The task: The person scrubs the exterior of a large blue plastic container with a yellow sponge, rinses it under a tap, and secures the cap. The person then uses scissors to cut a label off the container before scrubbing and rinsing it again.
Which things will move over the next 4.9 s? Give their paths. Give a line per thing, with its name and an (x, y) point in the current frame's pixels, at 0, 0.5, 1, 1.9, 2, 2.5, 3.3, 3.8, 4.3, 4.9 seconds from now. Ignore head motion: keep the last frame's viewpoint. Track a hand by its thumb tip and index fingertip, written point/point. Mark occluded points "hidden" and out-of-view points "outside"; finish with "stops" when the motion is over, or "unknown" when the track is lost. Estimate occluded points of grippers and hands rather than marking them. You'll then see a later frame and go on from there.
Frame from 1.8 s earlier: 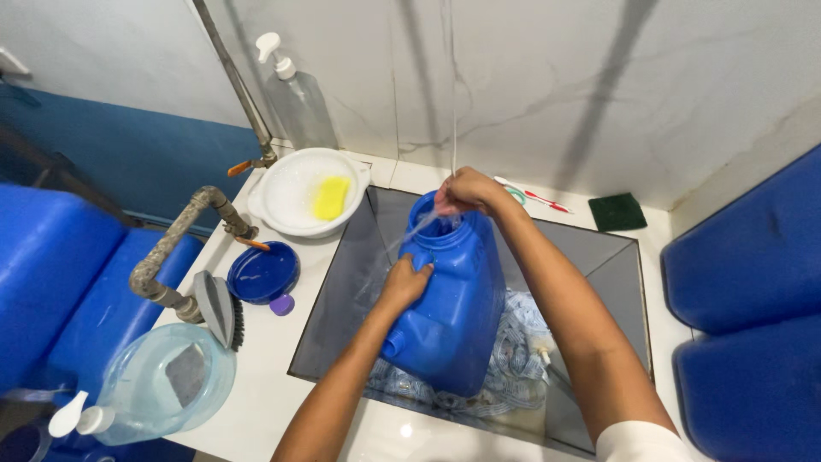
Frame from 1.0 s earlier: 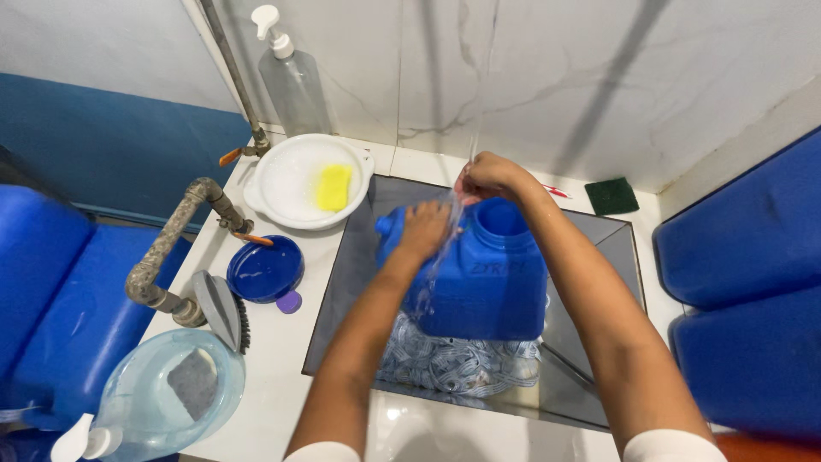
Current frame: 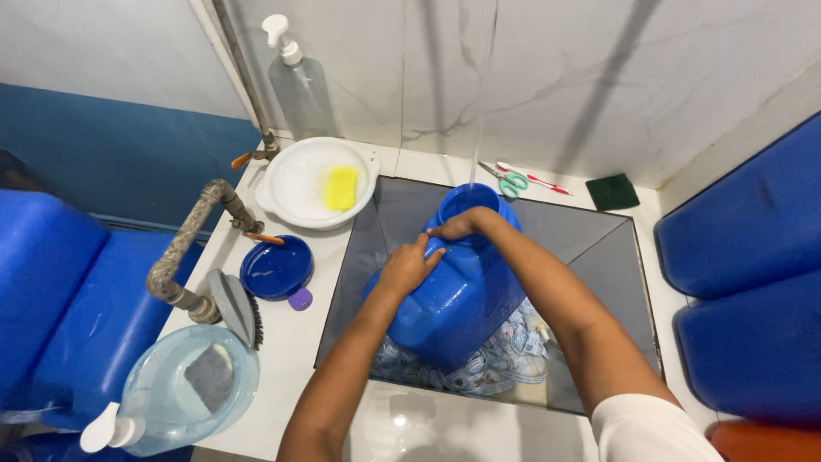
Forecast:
large blue plastic jerrycan: (452, 285) (454, 289) (445, 292) (469, 286) (465, 290) (462, 275) (394, 207) (406, 234) (399, 249) (566, 204)
left hand: (443, 250)/(425, 237) (440, 254)/(418, 253) (423, 255)/(404, 251) (467, 244)/(458, 234) (457, 241)/(447, 242) (360, 269)/(374, 270) (259, 307)/(289, 302) (251, 318)/(276, 313) (222, 324)/(257, 320) (658, 152)/(648, 84)
right hand: (426, 231)/(445, 231) (462, 175)/(457, 181) (466, 176)/(464, 185) (463, 203)/(457, 194) (461, 237)/(449, 202) (442, 238)/(450, 194) (463, 23)/(487, 10) (468, 50)/(492, 47) (483, 123)/(494, 89) (567, 252)/(574, 236)

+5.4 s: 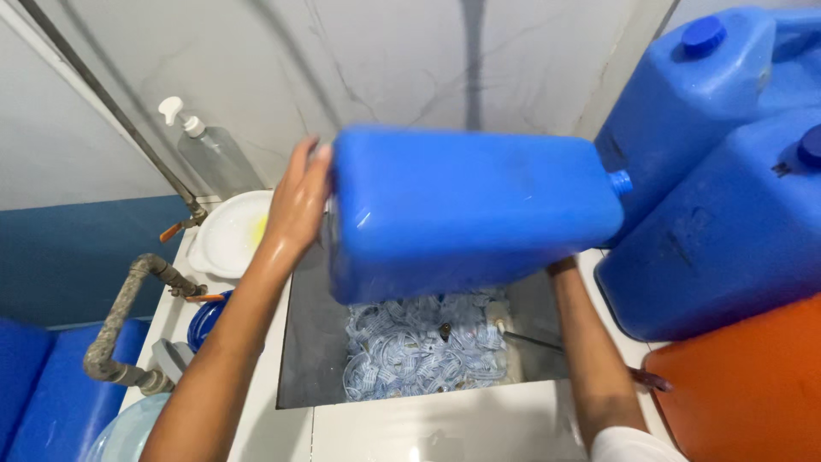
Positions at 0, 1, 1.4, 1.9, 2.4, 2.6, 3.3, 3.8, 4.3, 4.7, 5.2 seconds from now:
large blue plastic jerrycan: (468, 212) (396, 297) (403, 283) (409, 285) (391, 296) (388, 298) (404, 295) (325, 252) (325, 240) (430, 215) (501, 221)
left hand: (329, 154)/(320, 141) (365, 274)/(348, 267) (376, 247)/(364, 235) (404, 257)/(401, 234) (354, 274)/(340, 273) (347, 272)/(335, 279) (338, 307)/(345, 307) (276, 353)/(307, 345) (194, 367)/(242, 355) (184, 252)/(190, 251) (188, 271)/(185, 266)
right hand: (492, 223)/(501, 213) (380, 205)/(381, 209) (374, 194)/(370, 203) (376, 193)/(370, 197) (375, 197)/(374, 206) (380, 202)/(373, 205) (377, 265)/(369, 230) (289, 105)/(293, 74) (362, 84)/(370, 80) (455, 229)/(450, 211) (445, 271)/(443, 254)

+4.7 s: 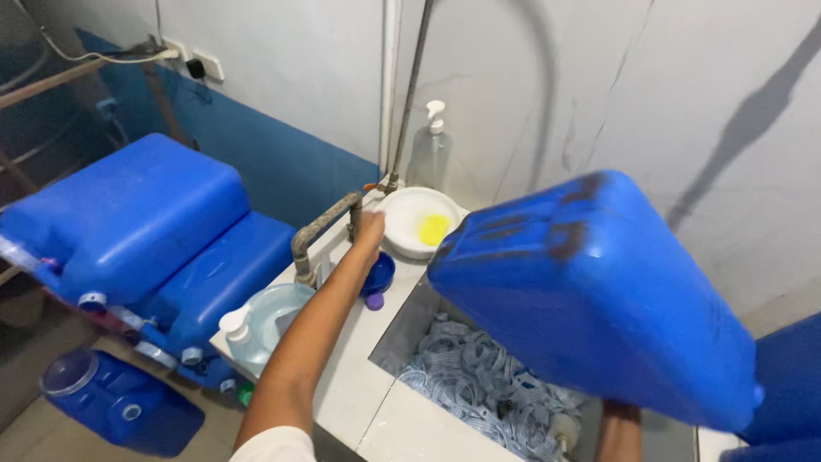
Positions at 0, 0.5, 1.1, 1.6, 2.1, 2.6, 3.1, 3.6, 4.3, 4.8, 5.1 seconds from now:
large blue plastic jerrycan: (597, 298) (665, 346) (675, 351) (668, 348) (671, 346) (698, 314) (652, 314) (572, 368) (592, 379) (580, 374) (575, 378)
small purple screw cap: (375, 302) (375, 302) (375, 302) (375, 302) (375, 302) (375, 302) (419, 287) (464, 272) (543, 271) (526, 307) (517, 314)
left hand: (386, 207)/(385, 209) (366, 221)/(366, 217) (356, 207)/(362, 207) (364, 212)/(357, 209) (394, 246)/(377, 237) (435, 240)/(448, 242) (386, 303)/(391, 292) (462, 284)/(463, 272) (545, 267)/(547, 265) (528, 300)/(518, 306) (524, 295)/(498, 315)
right hand: (617, 324)/(615, 306) (578, 354)/(580, 338) (573, 358)/(576, 341) (570, 359)/(573, 338) (569, 360)/(573, 337) (576, 342)/(577, 315) (662, 381)/(670, 353) (628, 361)/(645, 334) (583, 355)/(601, 338) (580, 341)/(600, 331) (567, 341)/(587, 333)

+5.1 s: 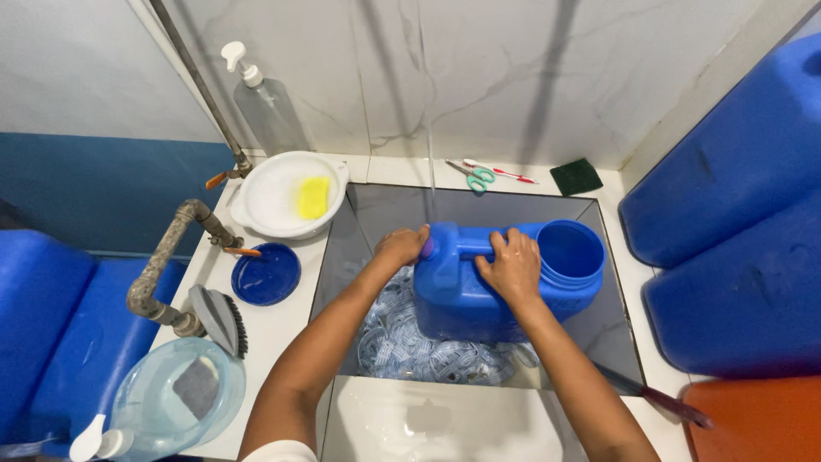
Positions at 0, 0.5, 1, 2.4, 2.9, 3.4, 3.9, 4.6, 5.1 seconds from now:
large blue plastic jerrycan: (500, 282) (498, 283) (509, 284) (528, 329) (524, 323) (524, 323) (524, 323) (524, 323) (517, 304)
small purple screw cap: (428, 245) (425, 247) (439, 243) (484, 335) (479, 337) (479, 337) (479, 337) (479, 337) (434, 283)
large dark blue round lid: (266, 273) (266, 273) (266, 273) (266, 273) (375, 224) (429, 206) (427, 210) (434, 167) (428, 161)
left hand: (428, 224)/(414, 252) (427, 231)/(413, 251) (448, 236)/(432, 226) (370, 263)/(360, 260) (386, 241)/(383, 234) (413, 179)/(422, 181) (428, 183)/(430, 185) (459, 253)/(461, 249) (492, 305)/(499, 289)
right hand: (479, 255)/(493, 238) (478, 259)/(491, 245) (493, 255)/(504, 239) (559, 351)/(548, 323) (436, 164)/(432, 169) (422, 155)/(417, 164) (421, 141)/(414, 150) (440, 207)/(421, 199) (434, 194)/(423, 188)

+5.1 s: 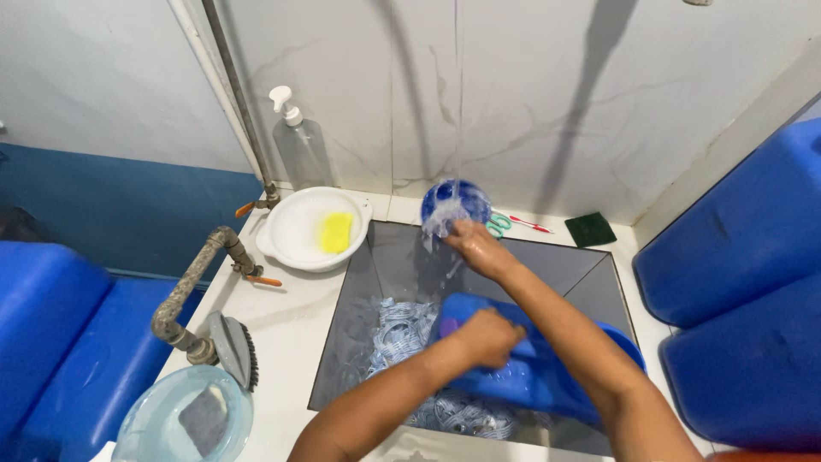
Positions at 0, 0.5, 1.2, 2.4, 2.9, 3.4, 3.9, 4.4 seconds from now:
large blue plastic jerrycan: (532, 359) (502, 333) (486, 327) (505, 329) (501, 324) (509, 326) (507, 322) (488, 321)
small purple screw cap: (449, 329) (422, 276) (401, 278) (431, 277) (433, 274) (440, 284) (442, 314) (407, 332)
large dark blue round lid: (455, 209) (461, 191) (490, 213) (564, 294) (563, 293) (575, 297) (571, 278) (534, 279)
left hand: (508, 358)/(515, 342) (479, 287)/(480, 275) (456, 293)/(455, 279) (509, 308)/(498, 287) (516, 309)/(502, 288) (523, 312)/(507, 293) (529, 303)/(508, 289) (496, 312)/(471, 301)
right hand: (457, 241)/(447, 234) (455, 239)/(444, 229) (491, 208)/(496, 189) (557, 338)/(532, 285) (545, 324)/(538, 280) (556, 336)/(545, 284) (569, 263)/(592, 267) (547, 250)/(542, 244)

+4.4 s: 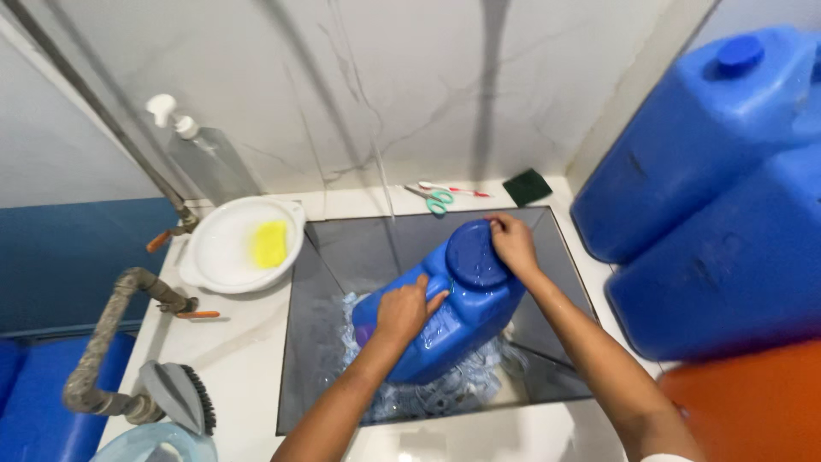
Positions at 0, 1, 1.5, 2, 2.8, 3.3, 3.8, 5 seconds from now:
large blue plastic jerrycan: (443, 305) (416, 297) (442, 300) (456, 310) (454, 344) outside hidden outside
small purple screw cap: (363, 335) (332, 283) (365, 288) (385, 315) (359, 356) hidden hidden outside
large dark blue round lid: (478, 254) (442, 230) (495, 254) (522, 285) (502, 305) (175, 419) hidden outside
left hand: (447, 295)/(421, 289) (402, 256)/(384, 245) (347, 247)/(344, 248) (198, 233)/(190, 232) (440, 338)/(429, 325) outside unknown
right hand: (489, 221)/(484, 216) (384, 203)/(381, 213) (400, 250)/(422, 267) (435, 281)/(445, 288) (531, 283)/(525, 264) (481, 274)/(465, 257) outside outside

